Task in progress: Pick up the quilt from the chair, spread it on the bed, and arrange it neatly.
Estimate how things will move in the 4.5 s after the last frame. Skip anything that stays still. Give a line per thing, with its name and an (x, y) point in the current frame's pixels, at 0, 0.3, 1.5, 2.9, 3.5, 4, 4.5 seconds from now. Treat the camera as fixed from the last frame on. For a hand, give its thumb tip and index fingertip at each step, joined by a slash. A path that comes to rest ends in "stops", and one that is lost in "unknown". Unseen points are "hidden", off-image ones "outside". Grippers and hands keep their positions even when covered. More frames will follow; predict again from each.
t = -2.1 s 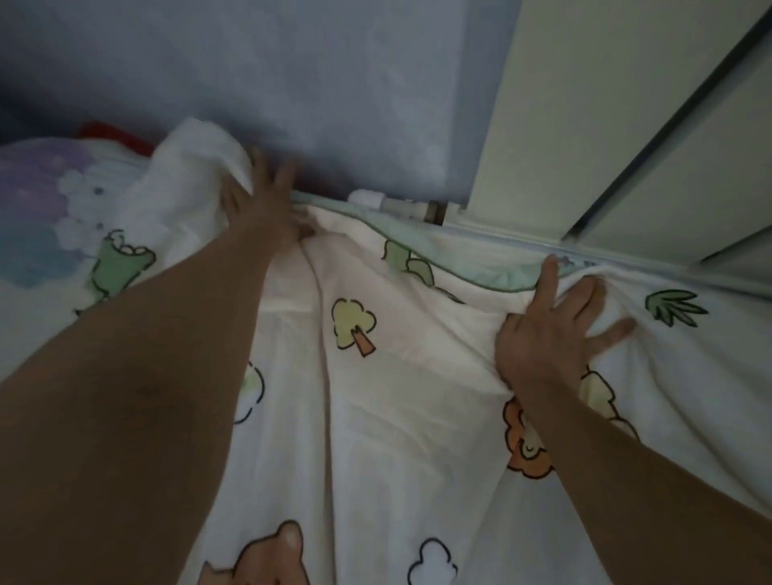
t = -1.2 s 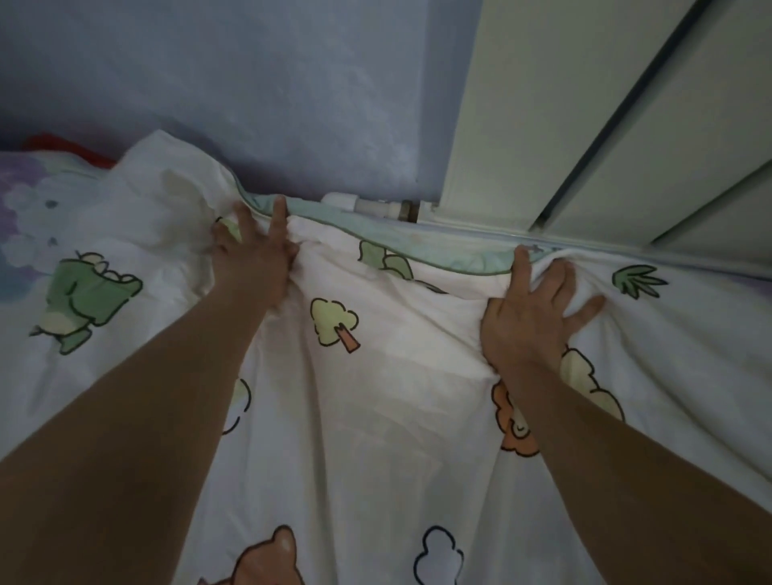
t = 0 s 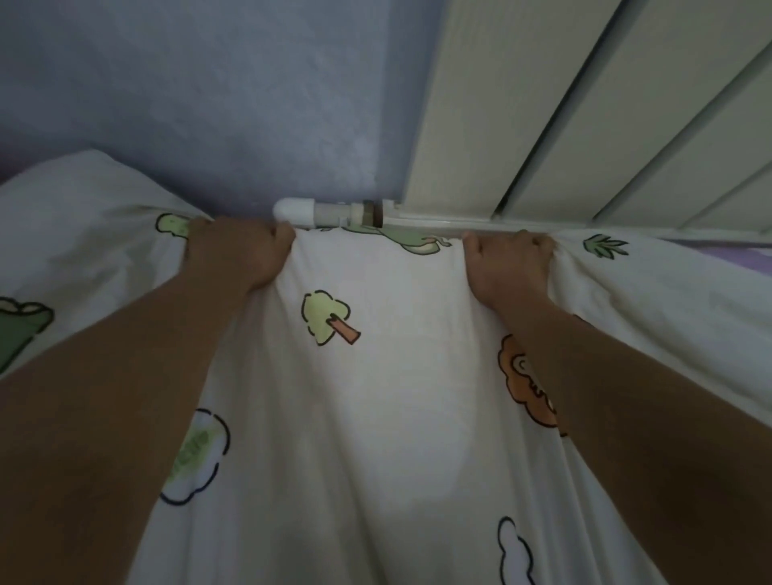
white quilt with cartoon animal print: (386, 410) (411, 418) (715, 428) (389, 477) (277, 442) (277, 399) (279, 398)
left hand: (285, 217)/(266, 242) (308, 234)/(297, 195) (622, 303)/(607, 244) (218, 310)/(210, 246) (74, 259)/(52, 269) outside (92, 225)/(77, 188)
right hand: (478, 234)/(487, 261) (488, 241)/(478, 231) outside (386, 292)/(393, 248) (336, 302)/(359, 256) stops

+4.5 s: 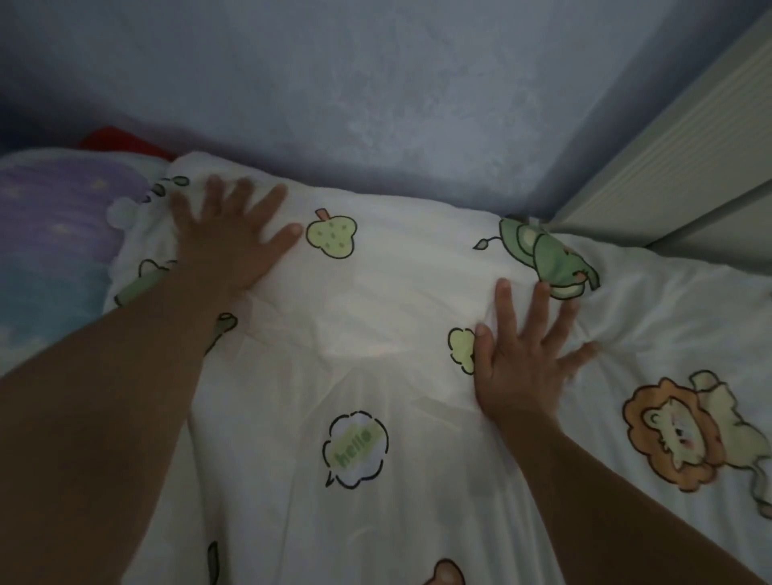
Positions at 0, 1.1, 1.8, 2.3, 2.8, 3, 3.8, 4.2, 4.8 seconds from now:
white quilt with cartoon animal print: (434, 398) (455, 425) (464, 465) (523, 498) outside outside outside outside outside
left hand: (295, 226)/(276, 185) (364, 370)/(354, 324) (362, 370)/(353, 321) (362, 383)/(353, 328) outside/(222, 524) outside outside outside outside
right hand: (486, 324)/(511, 282) (484, 325)/(510, 285) (479, 432)/(498, 377) (422, 502)/(447, 447) (423, 508)/(446, 451) (425, 541)/(441, 480) outside outside outside

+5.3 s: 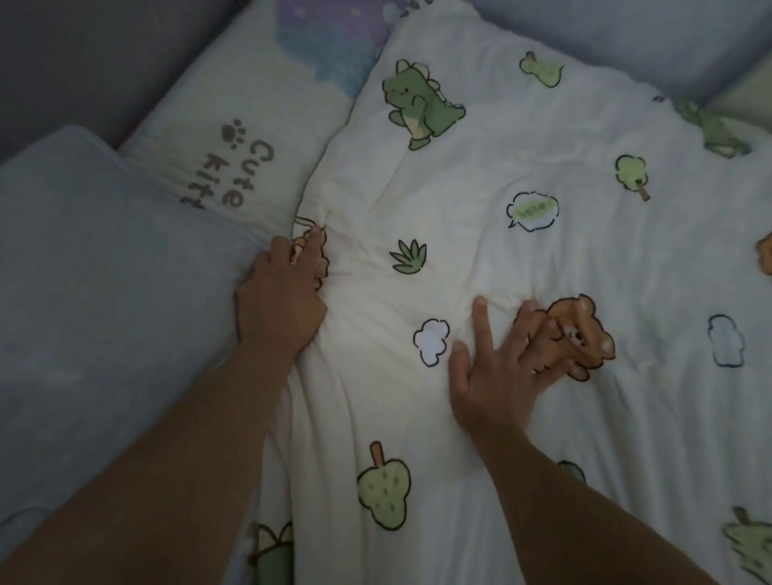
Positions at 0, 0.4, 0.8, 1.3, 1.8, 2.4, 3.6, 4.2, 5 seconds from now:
white quilt with cartoon animal print: (543, 350) (556, 387) (549, 410) (605, 559) outside outside outside outside hidden
left hand: (305, 282)/(313, 228) (306, 280)/(313, 228) (300, 274)/(277, 225) (309, 345)/(233, 270) outside outside outside outside unknown
right hand: (462, 343)/(486, 301) (464, 343)/(487, 303) (465, 340)/(487, 302) (453, 494)/(464, 434) outside outside outside outside outside

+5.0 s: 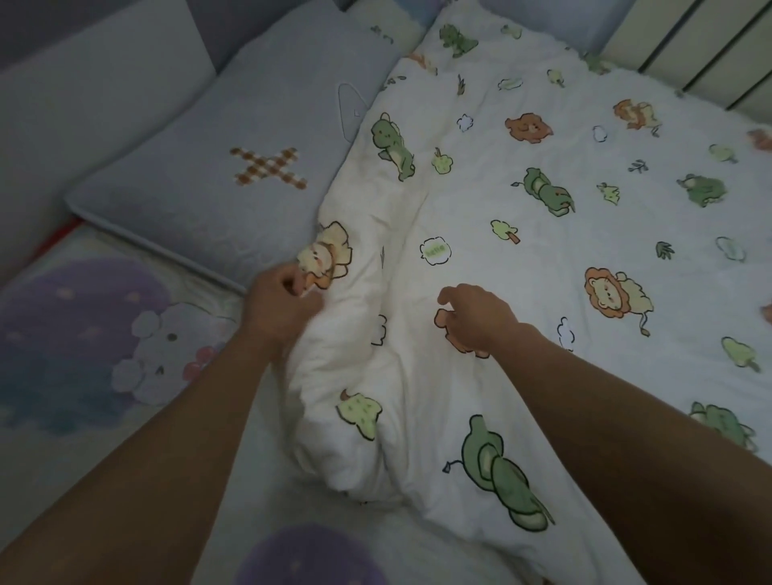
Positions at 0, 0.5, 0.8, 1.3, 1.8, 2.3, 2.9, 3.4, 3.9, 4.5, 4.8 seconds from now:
white quilt with cartoon animal print: (555, 265) (518, 259) (513, 258) (508, 270) (508, 296) (552, 347) (547, 341) (563, 333) (594, 340) (638, 402) (630, 479)
left hand: (316, 295)/(298, 296) (242, 308)/(227, 285) (239, 289)/(205, 263) (216, 419)/(234, 358) (272, 398)/(266, 376) (182, 344)/(181, 333) (272, 270)/(266, 249) (345, 364)/(305, 313) (356, 404)/(355, 392) (246, 352)/(241, 329) (98, 461)/(83, 377)
right hand: (453, 309)/(445, 302) (406, 319)/(401, 313) (399, 301)/(399, 294) (394, 326)/(389, 313) (393, 374)/(385, 360) (377, 504)/(376, 470) (445, 412)/(452, 404) (471, 380)/(477, 377) (471, 383)/(480, 370) (457, 488)/(454, 449) outside

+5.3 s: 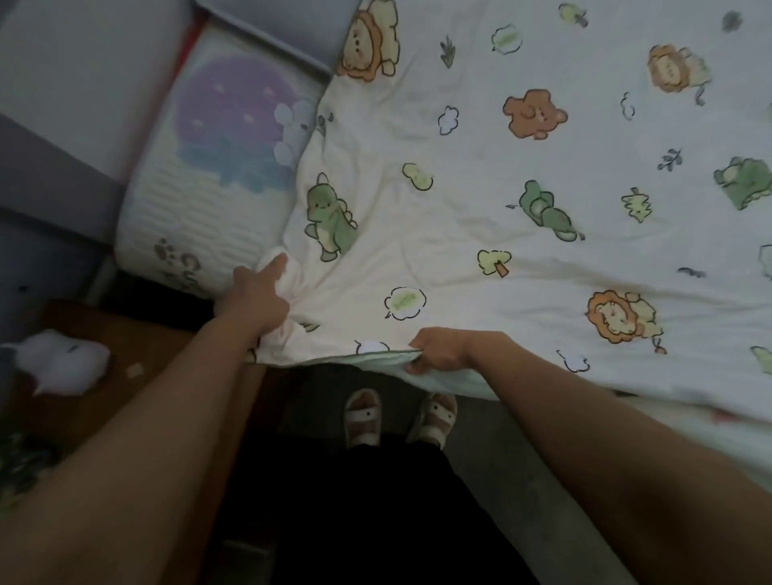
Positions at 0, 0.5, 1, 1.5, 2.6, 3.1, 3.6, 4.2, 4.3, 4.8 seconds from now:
white quilt with cartoon animal print: (549, 181) (493, 235) (492, 228) (514, 213) (504, 186) (512, 205) (589, 194) (589, 194) (589, 194) outside
left hand: (277, 301)/(278, 250) (282, 348)/(274, 291) (320, 352)/(305, 318) (292, 291)/(293, 301) (310, 322)/(307, 330) (312, 349)/(310, 348) (414, 294)/(410, 306) (652, 371)/(650, 375) (695, 406)/(695, 409) (706, 413)/(740, 366)
right hand: (406, 369)/(413, 370) (395, 396)/(396, 393) (390, 375)/(382, 342) (411, 353)/(395, 343) (395, 329)/(383, 320) (400, 334)/(387, 328) (503, 312)/(487, 312) (760, 417)/(736, 412) outside/(766, 431) outside

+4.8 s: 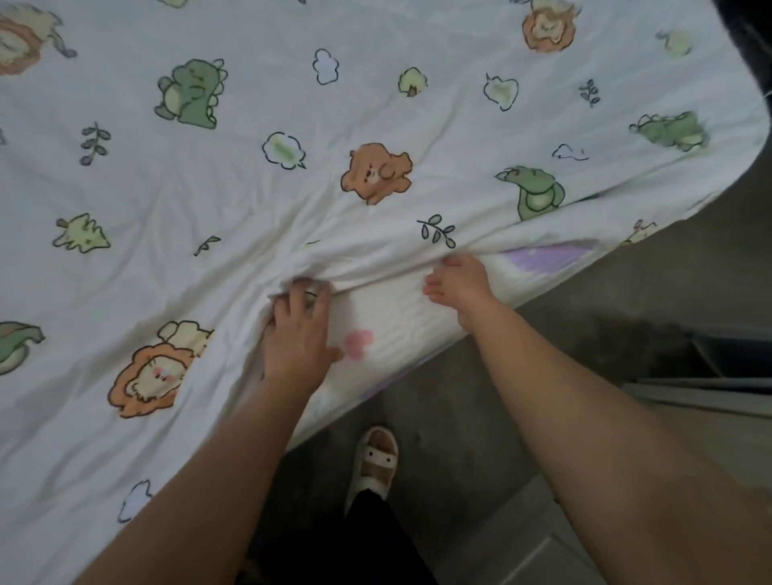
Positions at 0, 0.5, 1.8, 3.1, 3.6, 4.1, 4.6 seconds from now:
white quilt with cartoon animal print: (302, 169) (302, 163) (345, 221) (339, 30) stops
left hand: (343, 355)/(324, 286) (325, 299)/(317, 304) (401, 415)/(401, 370) outside outside outside outside
right hand: (435, 272)/(433, 267) (432, 232)/(422, 227) (503, 360)/(531, 351) outside outside outside outside

